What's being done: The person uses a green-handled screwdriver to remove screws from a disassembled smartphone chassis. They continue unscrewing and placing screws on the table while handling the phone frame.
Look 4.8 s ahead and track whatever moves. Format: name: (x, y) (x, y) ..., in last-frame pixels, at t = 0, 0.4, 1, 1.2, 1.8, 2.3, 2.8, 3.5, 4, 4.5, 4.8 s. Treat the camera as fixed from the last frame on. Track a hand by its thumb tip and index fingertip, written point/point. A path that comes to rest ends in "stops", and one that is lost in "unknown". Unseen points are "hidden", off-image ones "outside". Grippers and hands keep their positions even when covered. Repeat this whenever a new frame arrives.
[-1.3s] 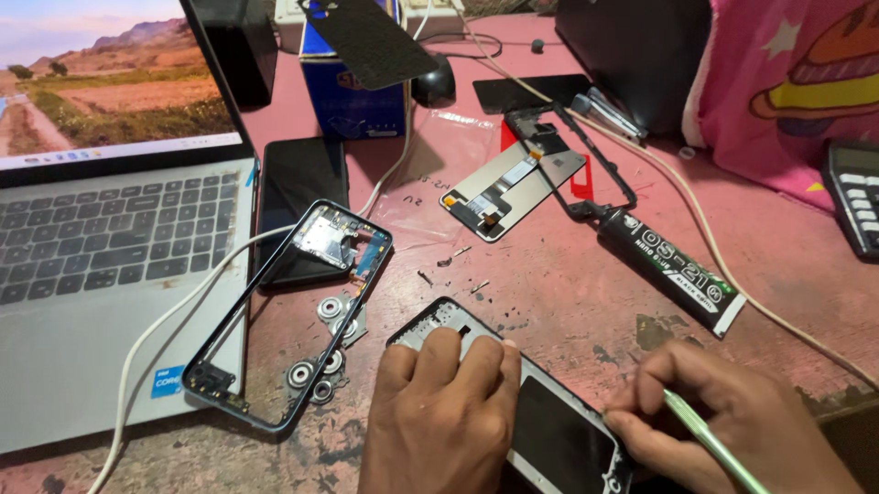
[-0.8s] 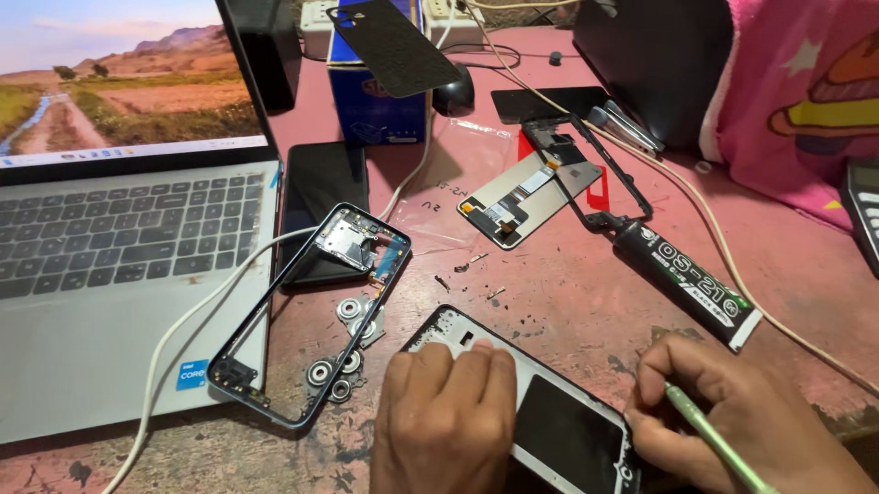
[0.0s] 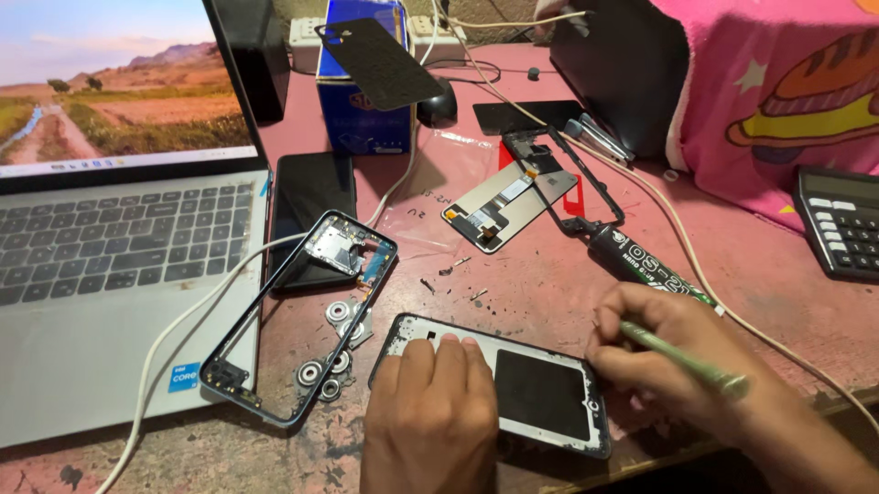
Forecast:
green-handled screwdriver: (673, 354) (671, 389) (700, 358) (673, 375) (674, 369) (643, 362) (672, 402) (736, 411) (709, 413) (675, 397) (682, 390)
left hand: (465, 353)/(464, 352) (469, 348)/(463, 347) (456, 369)/(457, 347) (456, 372)/(456, 348) (461, 369)/(459, 348) (461, 363)/(459, 354) (456, 365)/(453, 369) (454, 367)/(452, 385) (447, 371)/(446, 363) (512, 393)/(512, 363) (515, 401)/(330, 308)
right hand: (590, 358)/(611, 351) (587, 360)/(613, 354) (597, 334)/(618, 328) (593, 347)/(620, 337) (604, 330)/(617, 320) (585, 339)/(618, 331) (616, 356)/(623, 346) (641, 366)/(662, 355) (621, 376)/(652, 370) (594, 360)/(628, 354) (590, 354)/(623, 348)

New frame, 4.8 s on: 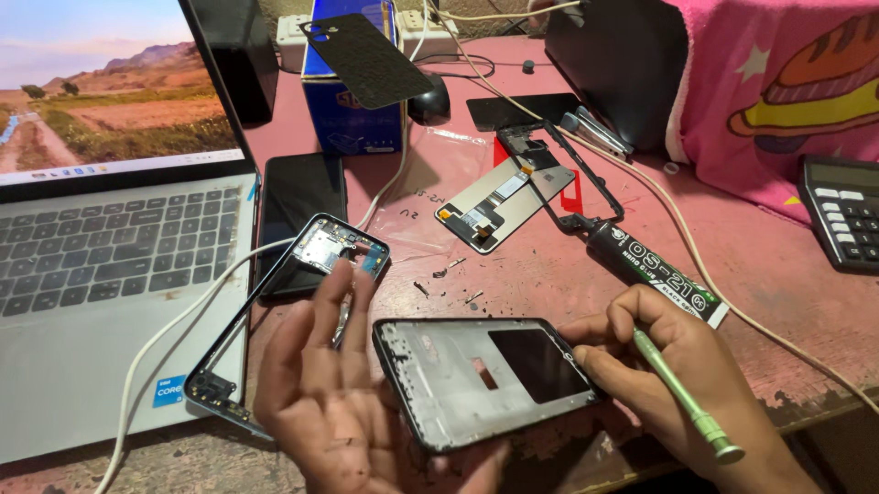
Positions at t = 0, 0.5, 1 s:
green-handled screwdriver: (679, 390) (707, 408) (655, 381)
silver phone chassis with black pad: (483, 380) (470, 410) (454, 413)
left hand: (499, 410)/(302, 316) (527, 448)/(407, 359) (547, 431)/(397, 389)
right hand: (585, 354)/(618, 346) (607, 340)/(624, 354) (584, 361)/(577, 332)

